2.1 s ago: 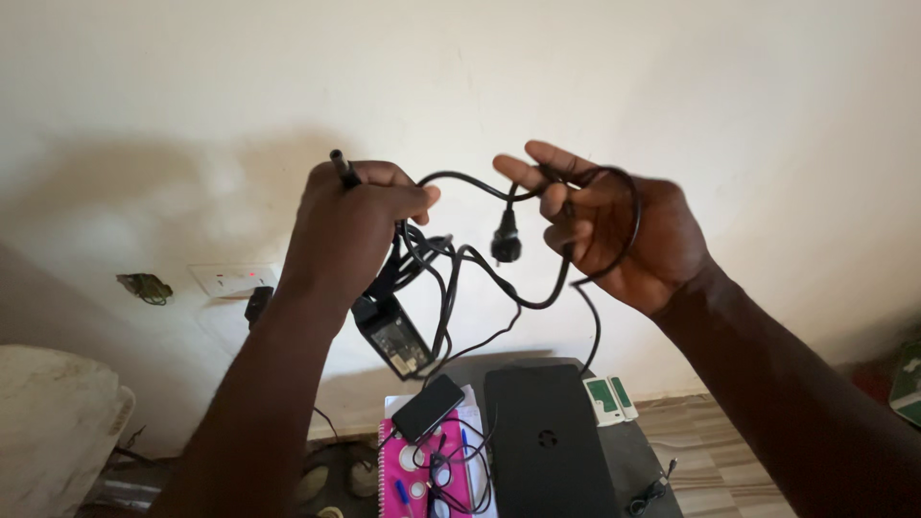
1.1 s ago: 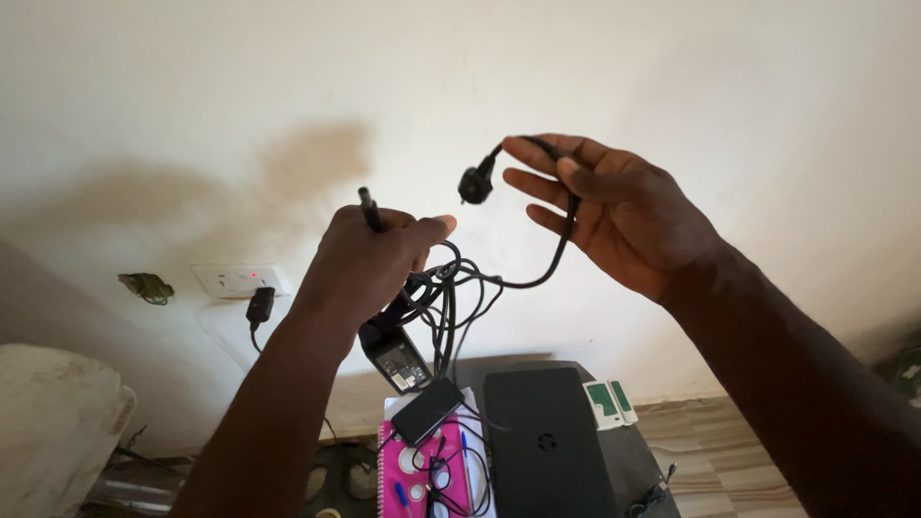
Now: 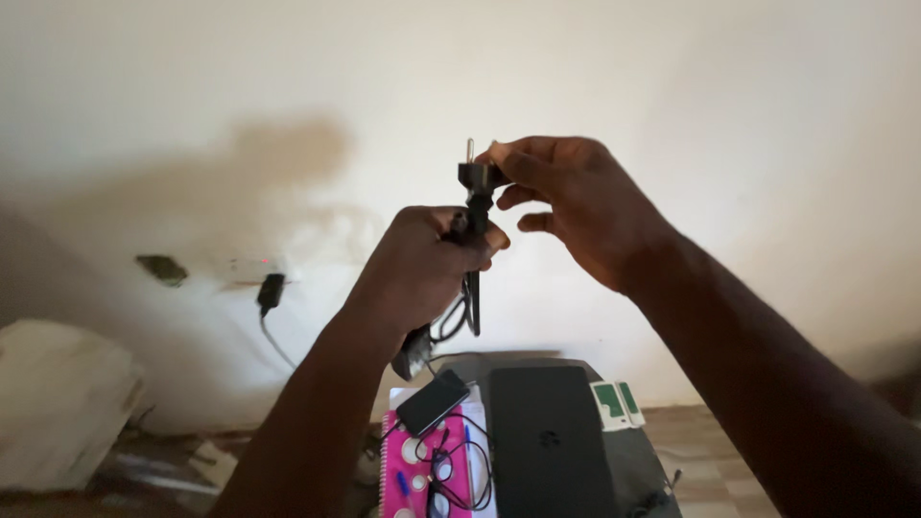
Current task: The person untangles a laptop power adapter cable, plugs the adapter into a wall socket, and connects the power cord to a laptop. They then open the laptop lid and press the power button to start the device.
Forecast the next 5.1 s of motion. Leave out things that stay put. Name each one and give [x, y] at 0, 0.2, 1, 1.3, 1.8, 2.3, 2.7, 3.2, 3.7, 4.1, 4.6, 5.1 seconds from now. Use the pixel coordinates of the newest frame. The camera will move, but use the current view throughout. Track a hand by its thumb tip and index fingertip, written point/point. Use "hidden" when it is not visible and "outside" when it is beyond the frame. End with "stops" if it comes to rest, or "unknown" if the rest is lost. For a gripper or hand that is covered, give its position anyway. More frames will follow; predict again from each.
black laptop power adapter with cables: [414, 350] [442, 373] [414, 333] [388, 319] [404, 303] [402, 305] [421, 307] [461, 259] [469, 200] [524, 164] [532, 183] [480, 175]
left hand: [497, 248]/[493, 263] [497, 249]/[486, 270] [426, 217]/[396, 190] [423, 215]/[403, 175] [390, 230]/[407, 169] [465, 198]/[443, 187] [362, 164]/[383, 172] [325, 266]/[335, 276] [359, 396]/[345, 401] [310, 416]/[303, 426] [314, 343]/[316, 351] [424, 375]/[423, 363]
right hand: [503, 152]/[483, 180] [474, 178]/[461, 194] [484, 161]/[454, 198] [477, 142]/[439, 179] [485, 159]/[456, 180] [466, 138]/[444, 153] [498, 155]/[479, 170] [539, 147]/[513, 155] [583, 47]/[541, 54] outside [628, 16]/[599, 13] outside

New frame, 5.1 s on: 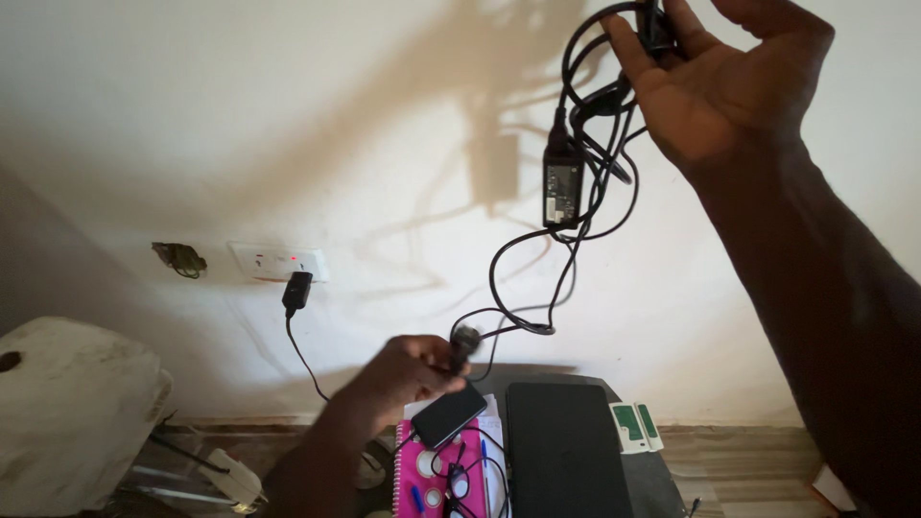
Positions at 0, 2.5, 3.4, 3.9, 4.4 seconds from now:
black laptop power adapter with cables: [563, 189] [545, 194] [557, 166] [598, 181] [608, 198]
left hand: [462, 385]/[459, 372] [510, 324]/[547, 296] [560, 357]/[543, 363] [509, 383]/[489, 297] [478, 344]/[466, 336]
right hand: [726, 11]/outside outside unknown

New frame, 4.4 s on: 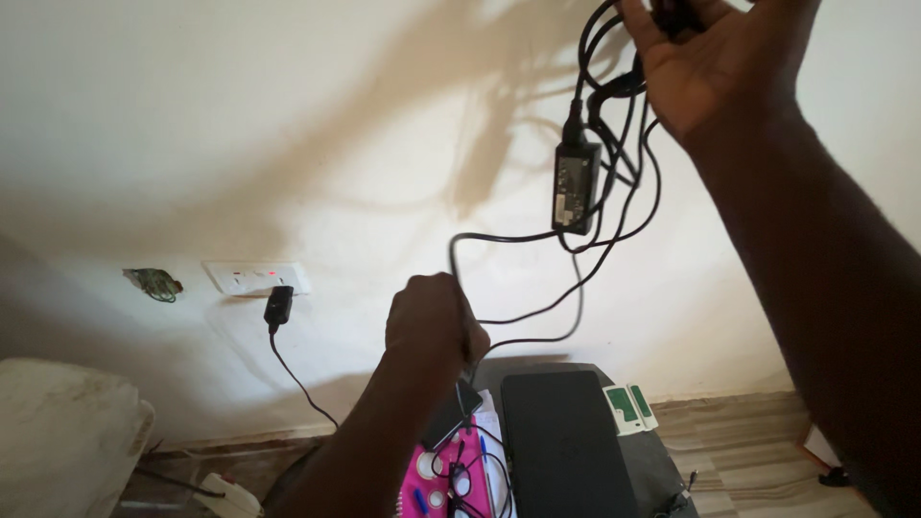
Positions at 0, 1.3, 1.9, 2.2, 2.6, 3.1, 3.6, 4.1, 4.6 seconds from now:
black laptop power adapter with cables: [576, 187] [565, 251] [595, 248] [564, 289] [435, 298] [430, 307] [432, 340] [475, 338] [477, 348]
left hand: [460, 346]/[447, 339] [447, 310]/[482, 279] [320, 229]/[324, 222] [317, 125]/[328, 171] [444, 253]/[430, 270] [340, 175]/[369, 212] [325, 171]/[342, 185] [197, 232]/[243, 249] [252, 316]/[260, 318]

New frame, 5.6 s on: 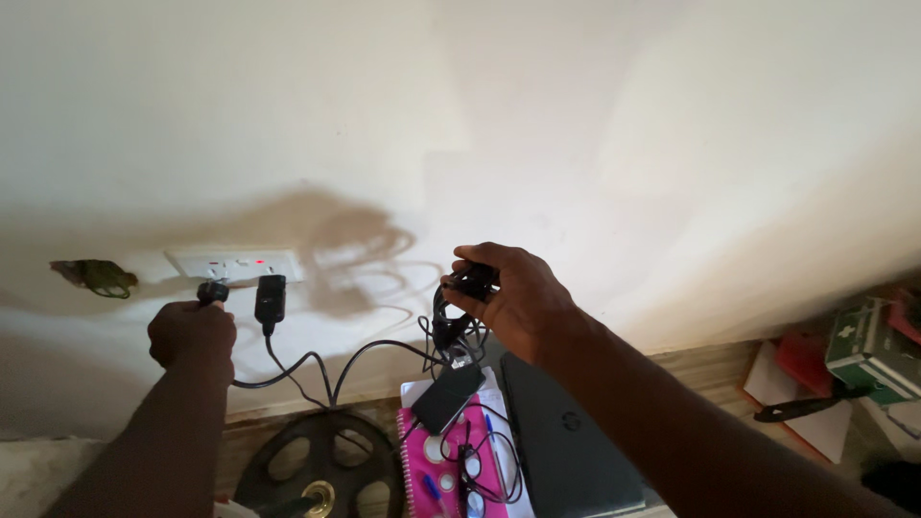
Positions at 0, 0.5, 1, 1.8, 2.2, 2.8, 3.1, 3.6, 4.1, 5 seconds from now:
black laptop power adapter with cables: [455, 345] [452, 351] [454, 344] [465, 352] [457, 328] [439, 327] [425, 339] [444, 369] [447, 378] [445, 369]
left hand: [220, 301]/[212, 309] [217, 294]/[202, 304] [212, 293]/[191, 306] [192, 267]/[163, 290] [249, 169]/[243, 168] [431, 213]/[438, 210] [418, 140]/[420, 154] outside outside [415, 233]/[411, 246]
right hand: [470, 249]/[466, 258] [467, 252]/[463, 260] [473, 249]/[469, 257] [484, 245]/[478, 253] [477, 229]/[458, 223] [469, 223]/[448, 185] [457, 237]/[460, 206] [439, 270]/[438, 247] [439, 279]/[423, 274] [449, 288]/[439, 268]

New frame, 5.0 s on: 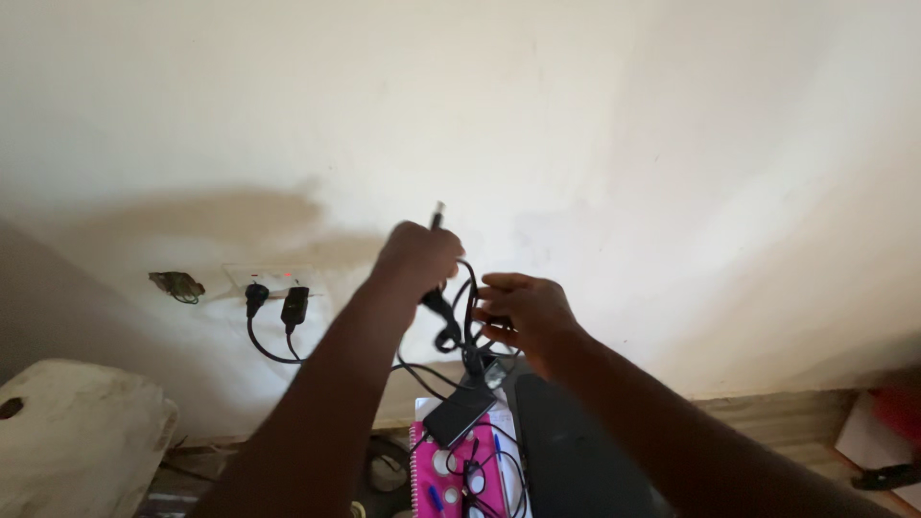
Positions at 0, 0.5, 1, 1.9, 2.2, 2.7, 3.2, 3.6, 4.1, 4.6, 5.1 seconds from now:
black laptop power adapter with cables: [488, 371] [497, 385] [472, 363] [488, 389] [506, 376] [500, 412] [502, 418] [486, 446] [495, 438] [496, 450] [489, 451]
left hand: [457, 250]/[456, 262] [400, 193]/[420, 175] [363, 135]/[374, 106] [376, 101]/[387, 63] [380, 87]/[376, 51] [442, 188]/[452, 192] [461, 247]/[458, 251] [468, 254]/[446, 294] [492, 414]/[491, 405] [469, 423]/[465, 415] [471, 420]/[467, 411]
right hand: [490, 299]/[483, 283] [526, 316]/[497, 302] [560, 322]/[554, 317] [593, 357]/[589, 360] [599, 378]/[607, 389] [567, 358]/[561, 381] [543, 349]/[529, 366] [518, 393]/[511, 405] [496, 442]/[489, 447] [563, 445]/[561, 447] [616, 474]/[613, 464]

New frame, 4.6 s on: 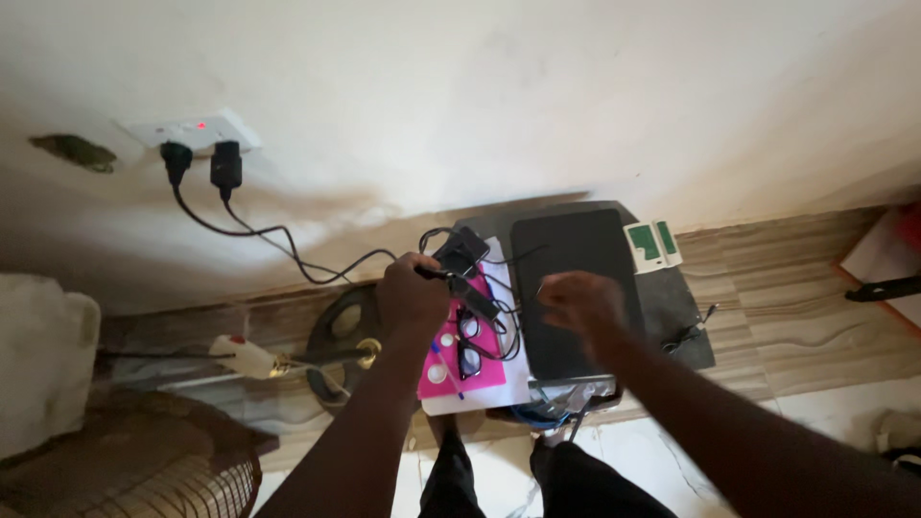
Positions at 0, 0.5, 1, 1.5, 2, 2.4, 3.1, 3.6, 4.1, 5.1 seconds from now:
black laptop power adapter with cables: [473, 299] [467, 300] [466, 301] [467, 307] [474, 304] [475, 297] [482, 334] [473, 345] [472, 366] [467, 364]
black HP laptop: [576, 295] [576, 295] [576, 295] [563, 291] [557, 282] [580, 259] [627, 218] [701, 141] [833, 15] [703, 309]
left hand: [442, 274]/[436, 265] [445, 270]/[440, 260] [455, 261]/[446, 255] [453, 266]/[450, 260] [456, 260]/[456, 251] [452, 234]/[455, 231] [474, 66]/[491, 107] outside outside outside
right hand: [551, 285]/[549, 287] [607, 300]/[605, 291] [600, 295]/[612, 299] [591, 280]/[600, 285] [569, 255]/[575, 254] [597, 246]/[609, 248] [700, 234]/[674, 233] [667, 258]/[685, 226] [659, 280]/[655, 240] [780, 65]/[737, 21]

